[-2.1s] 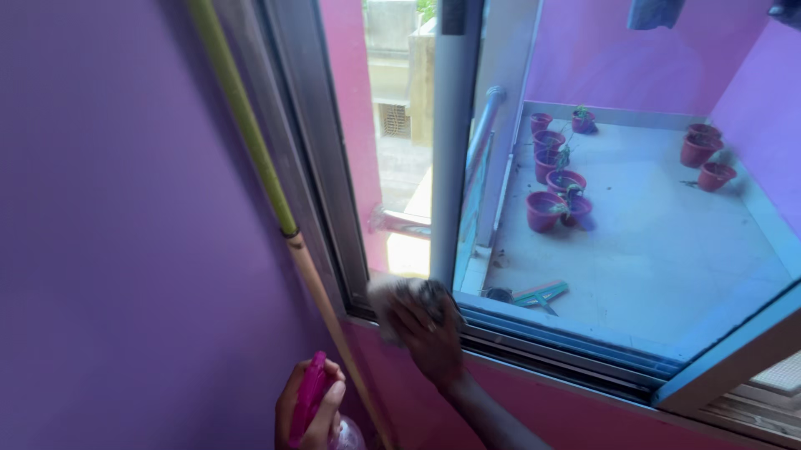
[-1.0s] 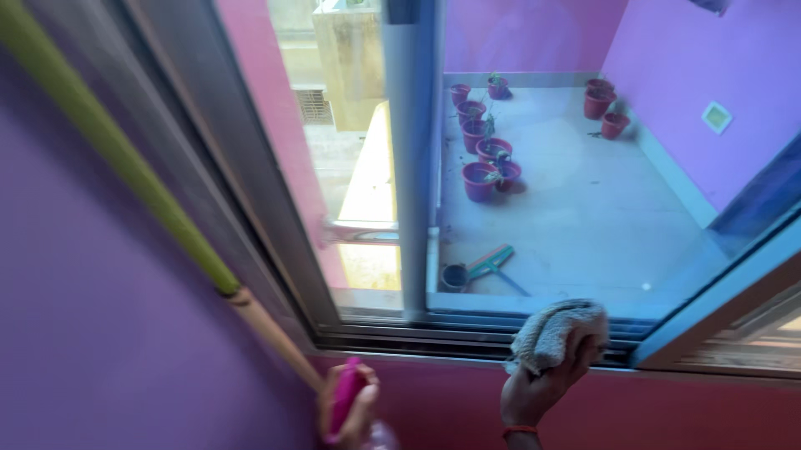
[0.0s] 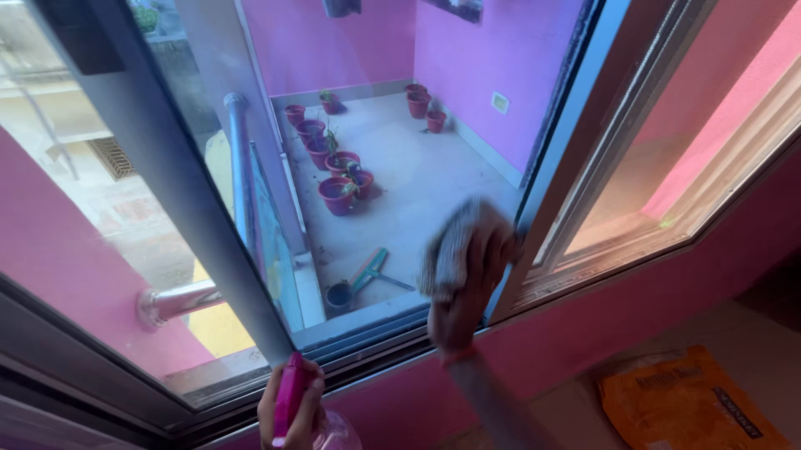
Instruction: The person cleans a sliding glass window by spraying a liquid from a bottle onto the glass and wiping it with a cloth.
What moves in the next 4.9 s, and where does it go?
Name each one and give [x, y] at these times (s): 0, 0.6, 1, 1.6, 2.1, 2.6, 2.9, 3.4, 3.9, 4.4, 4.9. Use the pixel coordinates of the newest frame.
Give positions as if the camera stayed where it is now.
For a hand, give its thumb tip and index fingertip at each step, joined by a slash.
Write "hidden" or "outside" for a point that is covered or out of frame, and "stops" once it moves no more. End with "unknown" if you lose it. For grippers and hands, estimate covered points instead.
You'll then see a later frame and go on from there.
pink spray bottle: [309, 419] [342, 402] [351, 396] [363, 395] [361, 402] [287, 419] [286, 419] [273, 416] [277, 384] hidden hidden
gray cleaning cloth: [466, 247] [490, 249] [480, 294] [468, 302] [470, 297] [407, 345] [450, 295] [426, 301] [398, 287] [415, 264] [481, 233]
left hand: [321, 385]/[312, 368] [364, 385]/[354, 374] [374, 378]/[365, 368] [378, 370]/[370, 360] [372, 369]/[362, 356] [295, 398]/[280, 387] [291, 381]/[280, 368] [288, 390]/[278, 375] [300, 376]/[288, 365] [337, 301]/[327, 280] [502, 239]/[508, 206]
right hand: [441, 271]/[483, 236] [450, 270]/[501, 242] [448, 297]/[490, 274] [439, 310]/[488, 284] [439, 313]/[484, 287] [387, 360]/[422, 327] [429, 303]/[472, 279] [406, 316]/[417, 282] [364, 315]/[378, 273] [405, 266]/[426, 227] [452, 245]/[489, 209]

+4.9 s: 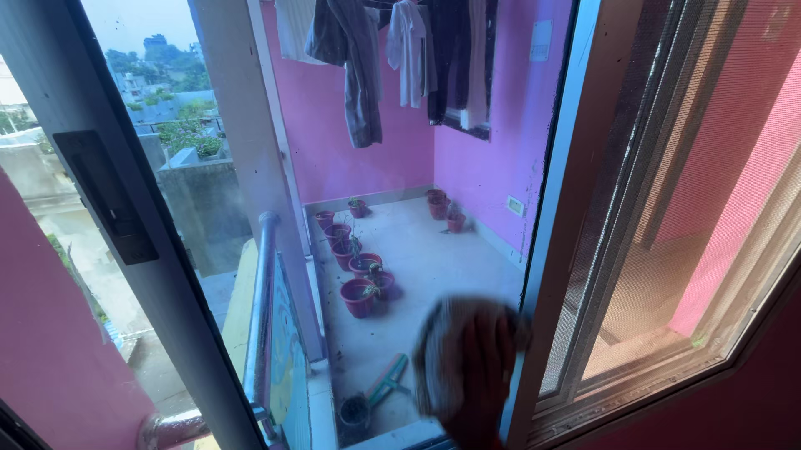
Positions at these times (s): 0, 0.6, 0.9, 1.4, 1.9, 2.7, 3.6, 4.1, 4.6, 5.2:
pink spray bottle: hidden [315, 446] [321, 412] [314, 353] [292, 370] [231, 359] [220, 345] [158, 376] [53, 415] outside
gray cleaning cloth: [466, 354] [470, 305] [466, 326] [460, 325] [458, 273] [471, 295] [478, 148] [380, 225] [269, 289] [161, 349]
left hand: [493, 355]/[495, 322] [337, 404]/[326, 384] [349, 393]/[345, 377] [327, 292]/[313, 258] [313, 307]/[304, 279] [253, 273]/[249, 258] [248, 254]/[242, 243] [165, 301]/[154, 255] [65, 341]/[57, 302] outside
right hand: [438, 365]/[471, 330] [435, 318]/[477, 272] [437, 335]/[470, 292] [430, 333]/[463, 293] [421, 285]/[461, 244] [437, 303]/[464, 263] [418, 182]/[459, 111] [355, 227]/[351, 164] [275, 307]/[232, 274] [168, 393]/[120, 348]

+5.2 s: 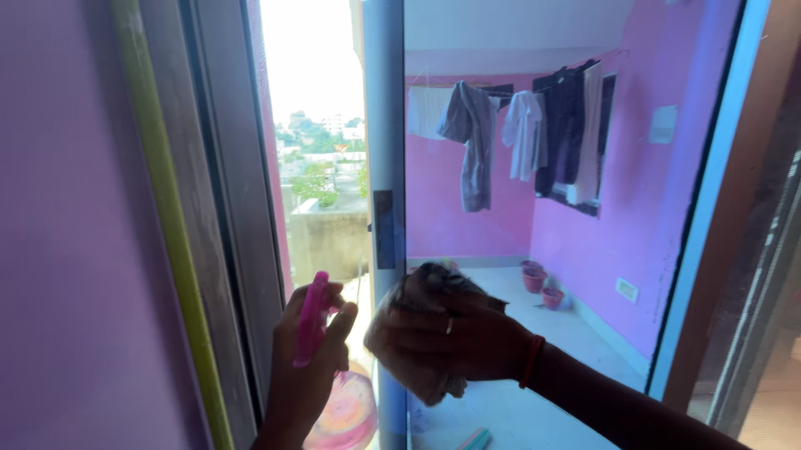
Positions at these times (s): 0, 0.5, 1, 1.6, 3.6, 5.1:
pink spray bottle: [329, 365] [311, 382] [304, 405] [290, 408] outside outside
gray cleaning cloth: [428, 330] [428, 279] [439, 226] [362, 210] [355, 343] outside
left hand: [349, 310]/[341, 293] [330, 332]/[322, 314] [314, 367]/[305, 318] [307, 390]/[299, 347] outside/[292, 442] outside
right hand: [435, 360]/[401, 325] [413, 306]/[403, 267] [402, 269]/[387, 235] [351, 241]/[344, 203] [344, 381]/[330, 344] outside

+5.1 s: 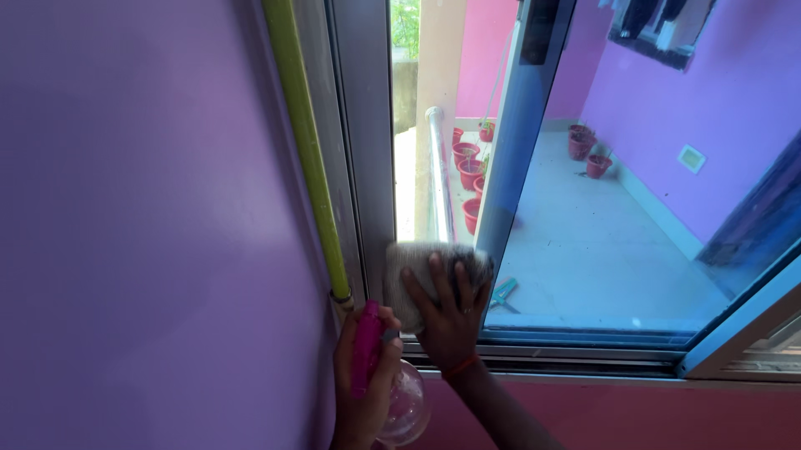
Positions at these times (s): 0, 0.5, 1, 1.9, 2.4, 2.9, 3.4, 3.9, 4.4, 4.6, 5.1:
pink spray bottle: [386, 373] [391, 382] [388, 379] [416, 375] [447, 387] [514, 385] [546, 379] [595, 378] [593, 381] [557, 380] [482, 370]
gray cleaning cloth: [434, 284] [439, 290] [467, 328] [583, 324] [527, 327] [582, 336] [672, 319] [686, 326] [655, 314] [656, 301] [572, 310]
left hand: [399, 344]/[387, 318] [407, 351]/[398, 323] [402, 348]/[391, 319] [425, 343]/[417, 318] [455, 354]/[445, 333] [521, 360]/[512, 331] [549, 354]/[539, 327] [599, 350]/[592, 324] [586, 354]/[576, 327] [558, 363]/[546, 335] [490, 361]/[477, 331]
right hand: [411, 303]/[406, 278] [417, 314]/[411, 287] [463, 338]/[448, 317] [552, 320]/[612, 310] [503, 334]/[561, 314] [566, 338]/[624, 323] [648, 315]/[704, 303] [661, 330]/[721, 311] [636, 329]/[649, 300] [626, 319]/[634, 291] [562, 325]/[551, 306]

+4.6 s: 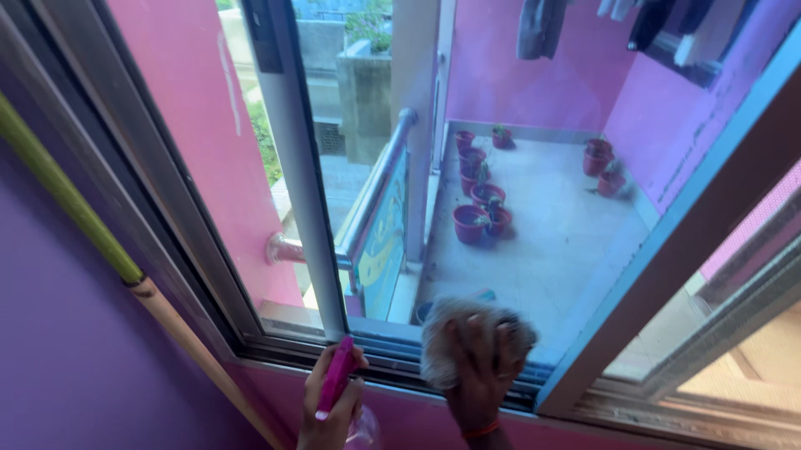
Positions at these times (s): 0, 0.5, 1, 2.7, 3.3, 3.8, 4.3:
pink spray bottle: [347, 400] [301, 375] [274, 356] hidden [153, 235] [31, 50] outside
gray cleaning cloth: [474, 340] [394, 334] [322, 329] [155, 100] outside [168, 18] outside
left hand: [358, 384]/[355, 353] [315, 369]/[311, 337] [296, 362]/[288, 339] unknown
right hand: [442, 353]/[448, 325] [385, 346]/[367, 324] [316, 348]/[302, 321] [126, 122]/[124, 73] [134, 34]/outside [197, 64]/[119, 42] outside

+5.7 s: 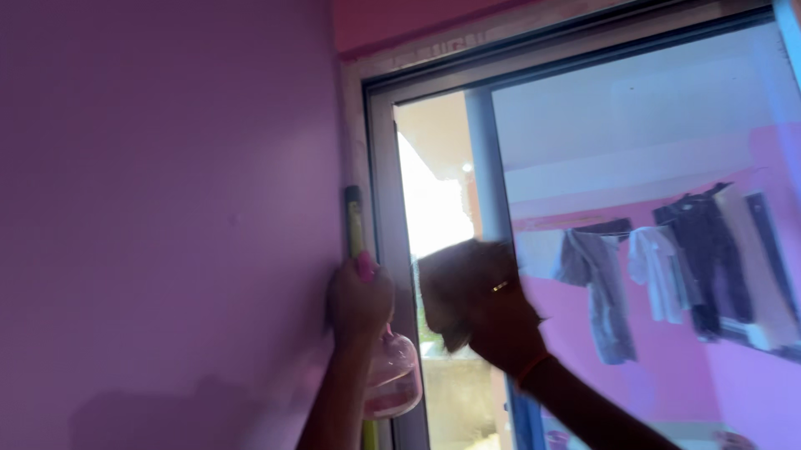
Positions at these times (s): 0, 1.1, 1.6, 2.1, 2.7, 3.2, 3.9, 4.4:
pink spray bottle: [380, 340] [381, 329] [369, 325] [356, 317] [355, 322] [355, 325] stops
gray cleaning cloth: [466, 291] [457, 271] [494, 235] [441, 332] [451, 332] [439, 338] [473, 240] [456, 290]
left hand: [382, 266]/[377, 272] [380, 268]/[371, 265] [368, 268]/[369, 272] [358, 260]/[359, 256] [356, 259]/[348, 245] [358, 258]/[354, 249] [356, 262]/[358, 260] [361, 264]/[361, 262]
right hand: [451, 303]/[440, 263] [438, 292]/[425, 260] [460, 255]/[454, 226] [435, 346]/[405, 324] [449, 346]/[417, 331] [441, 356]/[411, 338] [449, 269]/[428, 240] [455, 299]/[433, 279]

